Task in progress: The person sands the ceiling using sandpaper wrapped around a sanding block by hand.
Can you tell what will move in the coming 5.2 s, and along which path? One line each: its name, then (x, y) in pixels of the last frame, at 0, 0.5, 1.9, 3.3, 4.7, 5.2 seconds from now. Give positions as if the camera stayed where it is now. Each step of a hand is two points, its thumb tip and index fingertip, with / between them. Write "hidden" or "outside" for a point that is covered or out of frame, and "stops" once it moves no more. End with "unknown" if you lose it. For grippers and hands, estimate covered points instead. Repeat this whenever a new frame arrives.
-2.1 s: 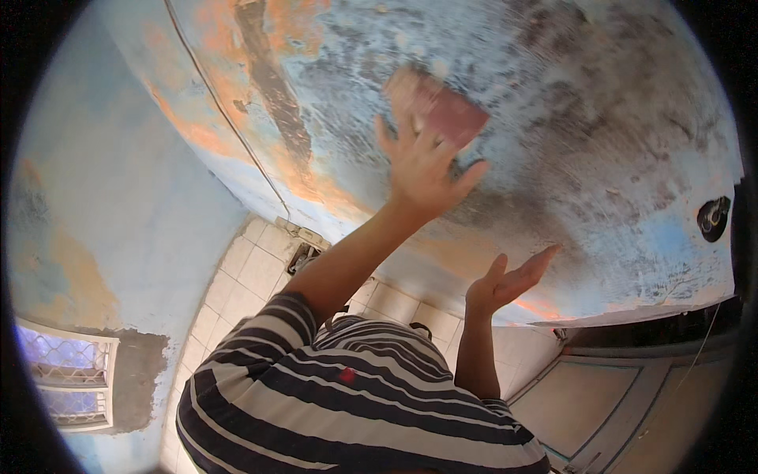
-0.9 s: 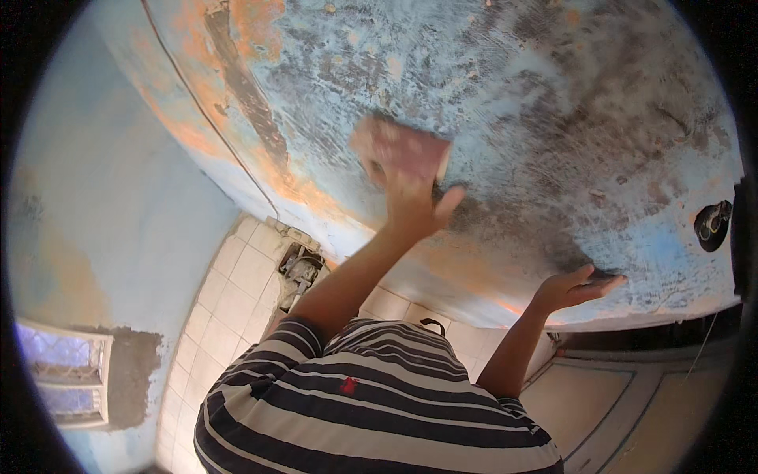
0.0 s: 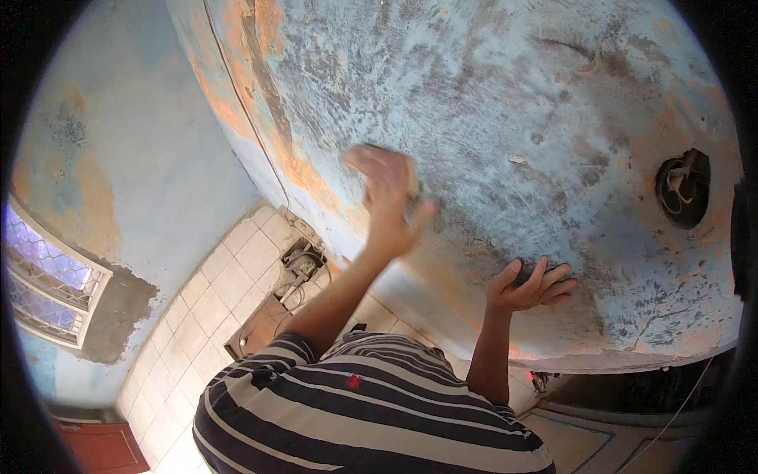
reddish-brown sandpaper sheet: (381, 168) (404, 166) (331, 80) (376, 148) (393, 159) (396, 183)
left hand: (430, 200)/(398, 158) (435, 212)/(423, 167) (380, 142)/(364, 95) (435, 202)/(415, 165) (397, 197)/(398, 164) (413, 215)/(405, 186)
right hand: (517, 264)/(545, 256) (517, 260)/(550, 258) (449, 254)/(488, 261) (521, 276)/(559, 277) (448, 209)/(492, 218) (502, 237)/(545, 252)

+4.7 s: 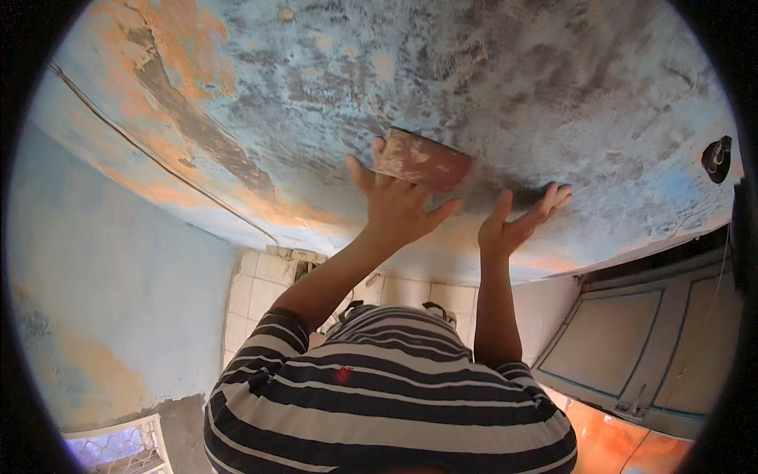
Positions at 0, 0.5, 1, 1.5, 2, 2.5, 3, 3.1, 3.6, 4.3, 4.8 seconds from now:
reddish-brown sandpaper sheet: (424, 160) (432, 183) (426, 171) (359, 169) (365, 133) (414, 234) (424, 255) (432, 253) (479, 245) (465, 262) (440, 251)
left hand: (449, 200)/(434, 164) (467, 208)/(443, 181) (479, 199)/(446, 172) (438, 173)/(376, 154) (420, 162)/(404, 144) (398, 256)/(404, 242) (403, 248)/(406, 242) (410, 247)/(410, 243) (454, 261)/(449, 270) (431, 258)/(425, 260) (392, 249)/(387, 244)
right hand: (509, 192)/(556, 186) (570, 201)/(610, 202) (554, 208)/(585, 198) (549, 217)/(572, 200) (542, 221)/(576, 204) (491, 251)/(502, 224) (448, 273)/(459, 243) (459, 271)/(476, 237) (509, 253)/(505, 223) (490, 262)/(485, 243) (462, 252)/(467, 240)

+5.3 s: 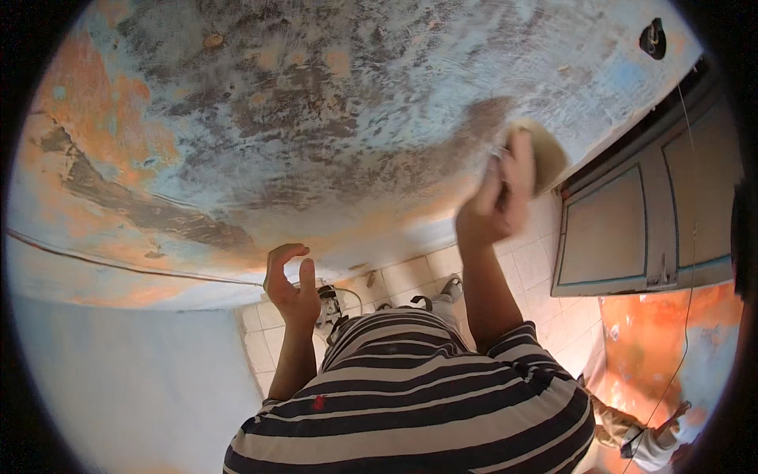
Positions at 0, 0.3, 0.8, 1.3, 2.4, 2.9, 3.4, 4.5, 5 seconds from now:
reddish-brown sandpaper sheet: (532, 158) (469, 137) (482, 138) (525, 132) (606, 115) (631, 115) outside (479, 50) (562, 81)
left hand: (310, 259)/(303, 249) (289, 261)/(280, 252) (289, 248)/(254, 234) (337, 242)/(277, 222) (461, 172)/(412, 154) (427, 167)/(359, 166) (190, 71)/(96, 45) (239, 129)/(160, 109) (375, 157)/(309, 133)
right hand: (499, 161)/(506, 145) (428, 145)/(424, 129) (438, 143)/(428, 123) (457, 134)/(454, 116) (599, 104)/(599, 89) (606, 110)/(613, 96) (510, 21)/outside (447, 108)/(430, 58) (558, 92)/(556, 74)

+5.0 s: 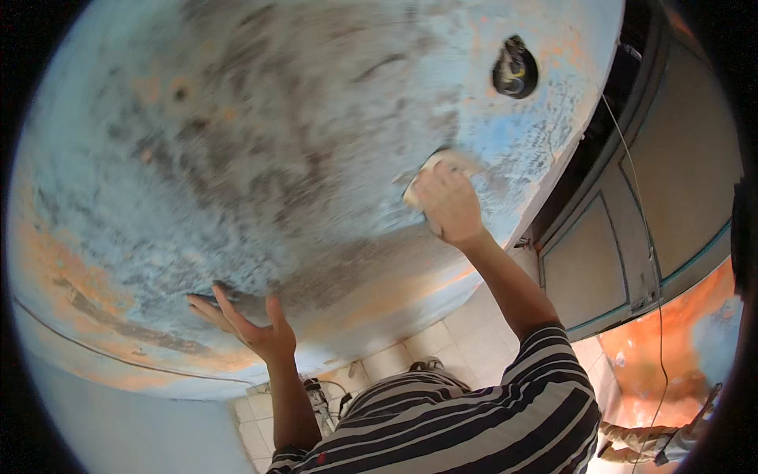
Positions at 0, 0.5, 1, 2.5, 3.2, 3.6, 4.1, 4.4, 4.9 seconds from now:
reddish-brown sandpaper sheet: (441, 171) (562, 149) (535, 167) (447, 233) (553, 159) (556, 153) (558, 152) (548, 150) (529, 146)
left hand: (268, 293)/(214, 284) (354, 277)/(306, 265) (364, 282)/(310, 273) (270, 331)/(217, 328) (348, 298)/(286, 297) (386, 276)/(333, 273) (368, 291)/(308, 299) (302, 298)/(244, 310) (279, 305)/(223, 303)
right hand: (439, 183)/(432, 166) (531, 165)/(529, 146) (497, 180)/(491, 170) (409, 245)/(417, 223) (514, 166)/(517, 148) (527, 165)/(530, 149) (526, 165)/(528, 145) (509, 162)/(511, 140) (498, 163)/(506, 137)

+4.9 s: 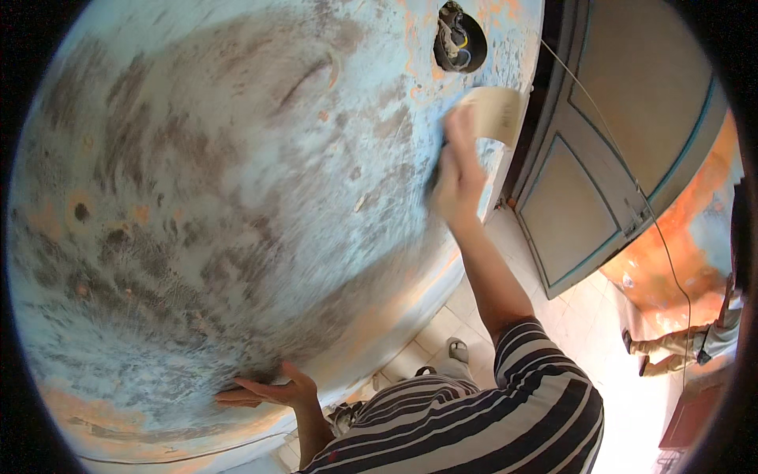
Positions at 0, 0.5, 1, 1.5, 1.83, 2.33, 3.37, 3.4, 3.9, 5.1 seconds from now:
reddish-brown sandpaper sheet: (488, 115) (508, 111) (514, 89) (464, 149) (461, 137) (486, 110) (232, 346) (230, 348) (290, 202) (489, 144)
right hand: (460, 143)/(461, 113) (478, 126)/(482, 98) (490, 107)/(492, 81) (465, 124)/(456, 104) (470, 121)/(455, 102) (443, 153)/(434, 126) (235, 331)/(207, 328) (235, 339)/(205, 340) (263, 271)/(227, 243) (485, 155)/(483, 134)

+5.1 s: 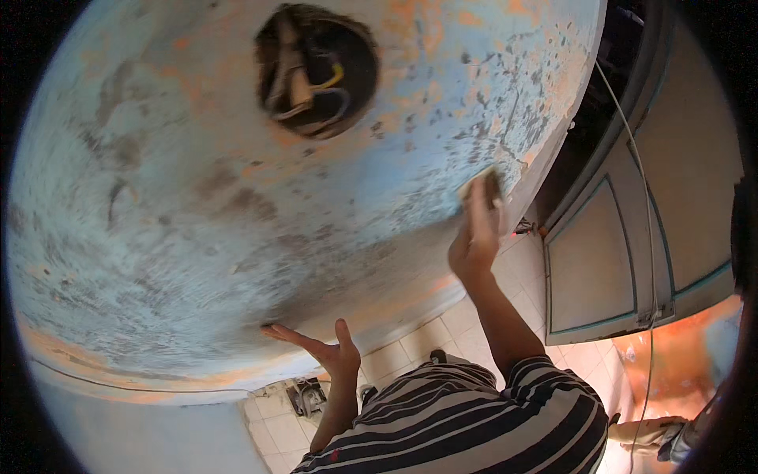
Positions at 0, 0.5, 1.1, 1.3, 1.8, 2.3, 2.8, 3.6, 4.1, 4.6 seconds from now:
reddish-brown sandpaper sheet: (484, 190) (482, 184) (326, 254) (226, 316) (238, 311) (250, 326) (264, 329) (433, 248) (483, 192) (484, 182)
left hand: (336, 320)/(272, 325) (345, 301)/(277, 314) (231, 340)/(186, 342) (223, 352)/(182, 347) (210, 364)/(172, 363) (230, 367)/(191, 363) (219, 372)/(184, 372) (254, 346)/(205, 353) (350, 320)/(289, 321) (358, 318)/(303, 314)
right hand: (474, 203)/(480, 175) (457, 215)/(455, 184) (292, 288)/(280, 266) (225, 324)/(207, 310) (231, 323)/(227, 303) (231, 345)/(226, 319) (242, 335)/(240, 316) (349, 272)/(380, 234) (432, 222)/(455, 183) (460, 202)/(468, 173)

